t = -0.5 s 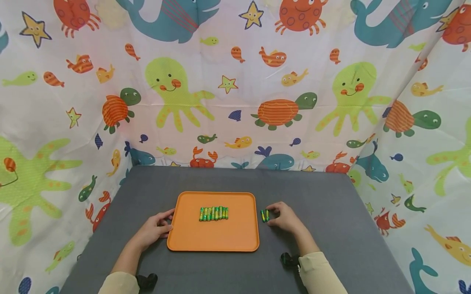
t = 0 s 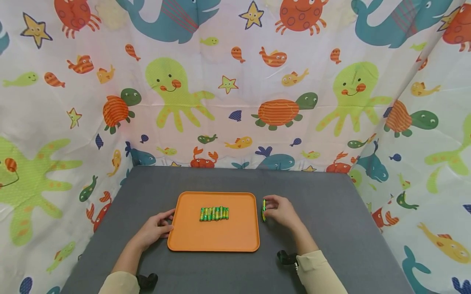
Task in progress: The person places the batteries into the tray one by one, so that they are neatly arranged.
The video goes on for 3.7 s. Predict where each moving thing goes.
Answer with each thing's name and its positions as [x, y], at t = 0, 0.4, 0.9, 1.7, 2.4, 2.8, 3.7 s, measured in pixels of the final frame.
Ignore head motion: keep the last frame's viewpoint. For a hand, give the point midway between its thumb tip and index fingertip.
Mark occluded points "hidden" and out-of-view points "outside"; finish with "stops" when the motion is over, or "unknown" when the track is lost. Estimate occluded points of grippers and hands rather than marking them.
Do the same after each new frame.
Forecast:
green and yellow battery: [264, 205] [249, 205] [232, 211] stops
green and yellow battery: [263, 216] [263, 216] [263, 216] [263, 216] [263, 216] [264, 217] [245, 208]
right hand: [265, 205] [250, 203] [233, 211] [239, 206] [263, 216] [263, 218] [246, 208]

